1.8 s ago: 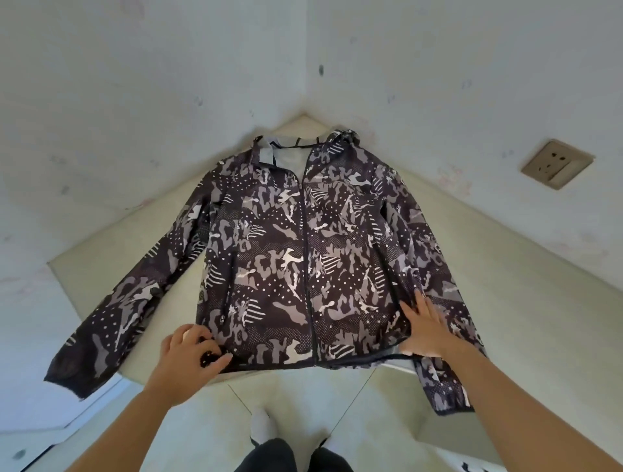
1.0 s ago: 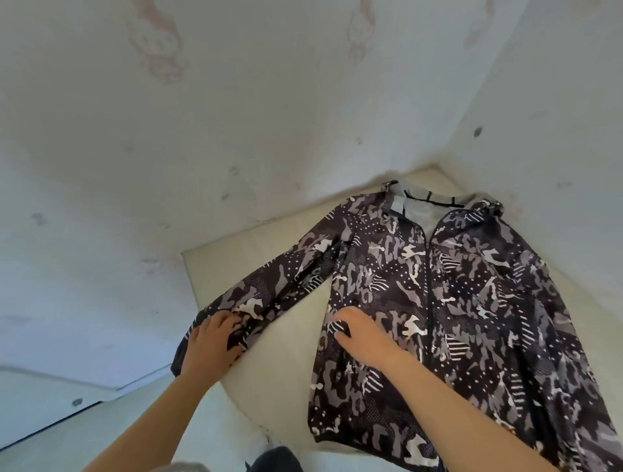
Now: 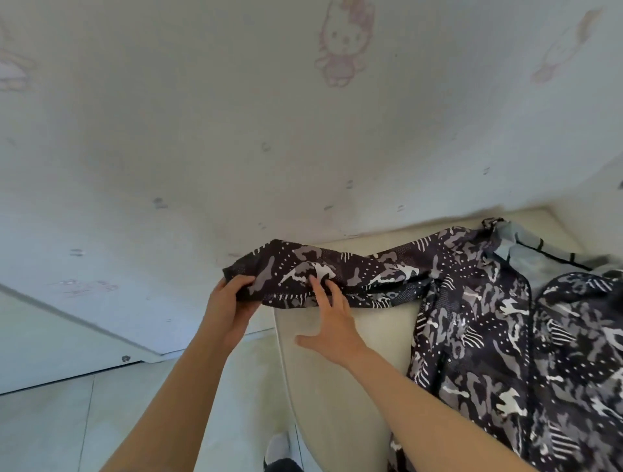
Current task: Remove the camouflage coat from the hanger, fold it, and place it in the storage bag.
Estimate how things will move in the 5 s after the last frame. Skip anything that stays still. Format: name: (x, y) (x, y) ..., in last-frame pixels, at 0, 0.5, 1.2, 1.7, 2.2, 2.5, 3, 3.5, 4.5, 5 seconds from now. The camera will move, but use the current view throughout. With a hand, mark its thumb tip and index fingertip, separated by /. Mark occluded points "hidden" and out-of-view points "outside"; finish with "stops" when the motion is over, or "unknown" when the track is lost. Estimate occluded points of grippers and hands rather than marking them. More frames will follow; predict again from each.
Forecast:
camouflage hooded coat: (526, 360) (493, 344) (487, 374) (487, 366) (487, 367) (493, 366) (495, 361) (488, 358) (489, 356) (482, 359)
left hand: (254, 280)/(258, 267) (488, 212)/(490, 196) (457, 311)/(486, 323) (489, 243)/(493, 243) (477, 237)/(465, 242) (488, 271)/(475, 250) (477, 270)/(471, 248) (490, 232)/(476, 231) (506, 229)/(500, 230) (510, 256)/(526, 251)
right hand: (294, 337)/(313, 275) (614, 172)/(563, 174) (593, 341)/(579, 342) (530, 312)/(530, 289) (543, 304)/(540, 294) (509, 277)/(505, 279) (497, 238)/(493, 244) (493, 255)/(518, 233) (573, 263)/(571, 280) (594, 313)/(598, 308)

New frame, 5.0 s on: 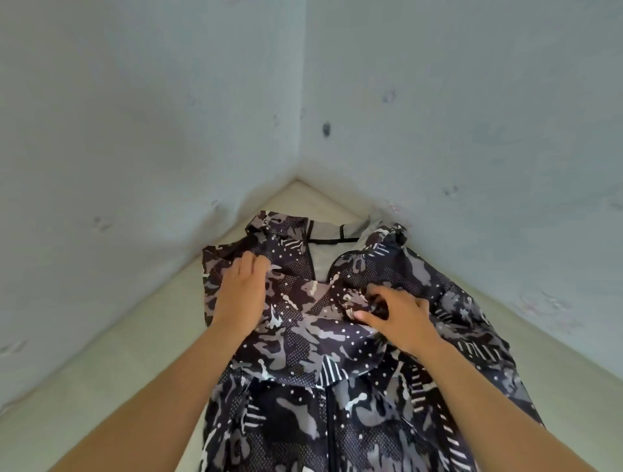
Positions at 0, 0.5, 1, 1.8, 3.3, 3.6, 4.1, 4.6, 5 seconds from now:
camouflage hooded coat: (329, 375) (342, 392) (351, 393) (358, 388) (339, 407) (337, 402) (334, 391) (337, 395) (340, 423)
left hand: (253, 288)/(264, 273) (320, 369)/(303, 301) (359, 311)/(357, 280) (357, 359)/(348, 303) (268, 330)/(275, 333) (303, 317)/(272, 301) (284, 329)/(273, 314) (315, 347)/(303, 306) (255, 421)/(214, 378)
right hand: (356, 311)/(365, 292) (437, 357)/(446, 333) (473, 388)/(475, 346) (574, 333)/(574, 333) (350, 344)/(343, 322) (401, 296)/(394, 280) (393, 275)/(396, 279) (350, 340)/(354, 305) (317, 370)/(317, 331)

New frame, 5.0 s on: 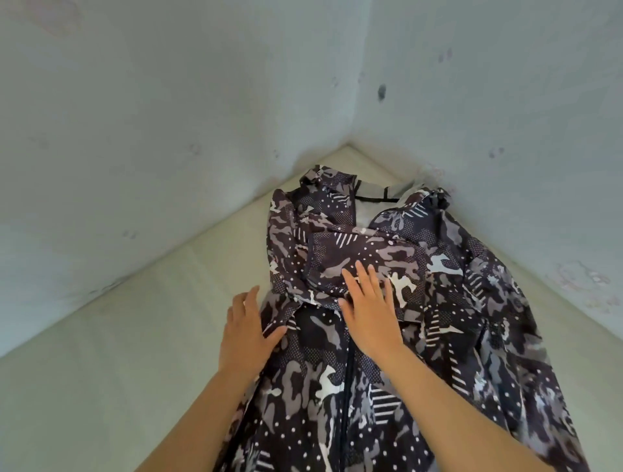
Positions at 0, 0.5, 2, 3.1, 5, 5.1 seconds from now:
camouflage hooded coat: (355, 341) (343, 373) (328, 428) (352, 385) (416, 423) (357, 375)
left hand: (286, 326)/(257, 289) (250, 358)/(243, 364) outside/(265, 424) outside/(458, 416) unknown
right hand: (341, 296)/(346, 266) (259, 409)/(270, 380) outside outside (375, 324)/(372, 270) (376, 311)/(369, 275)

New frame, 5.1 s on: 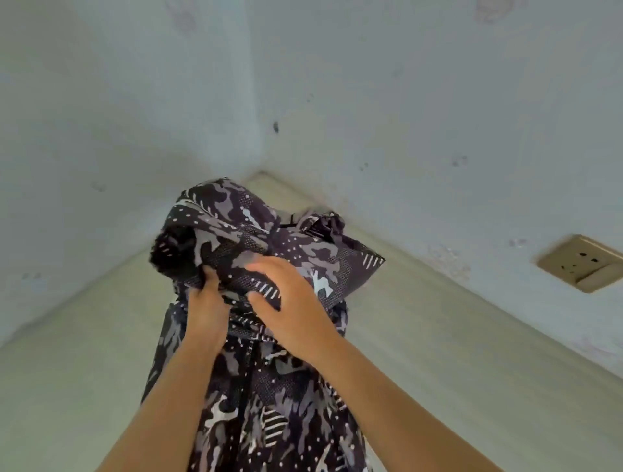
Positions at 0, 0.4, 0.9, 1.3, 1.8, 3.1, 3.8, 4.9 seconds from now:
camouflage hooded coat: (258, 355) (245, 348) (254, 345) (255, 342) (256, 347) (249, 427) (248, 429) (260, 368)
left hand: (210, 272)/(212, 268) (223, 301)/(211, 277) (266, 266)/(261, 266) (234, 256)/(234, 250) (273, 301)/(279, 278) outside outside (167, 288)/(160, 276)
right hand: (250, 290)/(244, 264) (324, 290)/(307, 279) (334, 260)/(318, 252) (337, 237)/(345, 223) (300, 310)/(301, 284) outside outside (214, 364)/(228, 332)

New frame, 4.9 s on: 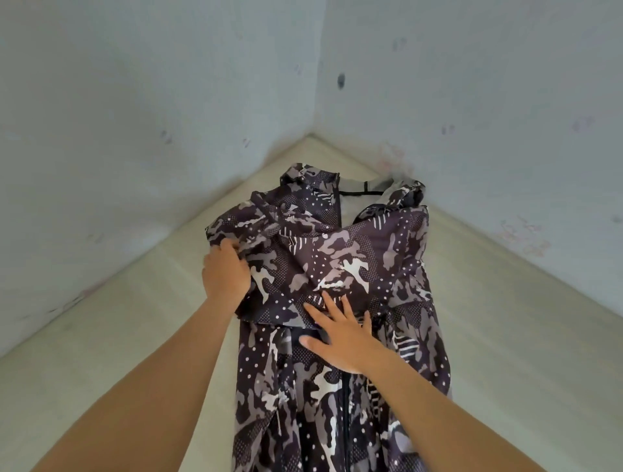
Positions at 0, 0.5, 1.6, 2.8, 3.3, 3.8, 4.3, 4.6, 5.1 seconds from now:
camouflage hooded coat: (341, 341) (340, 332) (333, 322) (332, 275) (333, 274) (337, 301) (337, 320) (337, 331) (337, 331)
left hand: (239, 255)/(230, 241) (307, 277)/(340, 252) (300, 246)/(287, 240) (290, 136)/(284, 140) (285, 129)/(278, 141) (258, 229)/(288, 225) (324, 286)/(315, 249) (305, 294)/(300, 263) (263, 443)/(279, 397)
right hand: (302, 335)/(306, 303) (396, 223)/(400, 207) (373, 233)/(368, 225) (386, 132)/(382, 137) (386, 131)/(388, 140) (427, 213)/(414, 213) (355, 273)/(350, 248) (366, 278)/(364, 254) (473, 411)/(431, 365)

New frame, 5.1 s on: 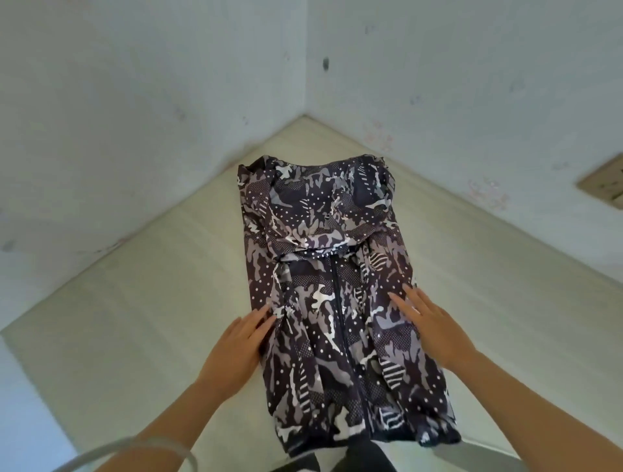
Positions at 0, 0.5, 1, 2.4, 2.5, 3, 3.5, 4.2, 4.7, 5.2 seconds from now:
camouflage hooded coat: (331, 287) (331, 287) (324, 266) (326, 263) (327, 262) (325, 266) (331, 307) (317, 277) (313, 265) (313, 265)
left hand: (260, 346)/(272, 312) (287, 444)/(287, 381) (285, 374)/(283, 387) (241, 316)/(266, 277) (234, 331)/(268, 290) (264, 339)/(273, 299) (245, 307)/(256, 324) (239, 231)/(241, 250) (314, 256)/(306, 228) (268, 246)/(238, 222)
right hand: (429, 325)/(394, 288) (441, 408)/(421, 359) (432, 339)/(440, 356) (418, 306)/(401, 267) (429, 315)/(403, 271) (406, 319)/(384, 294) (426, 282)/(418, 295) (388, 242)/(390, 241) (334, 250)/(343, 229) (367, 255)/(405, 244)

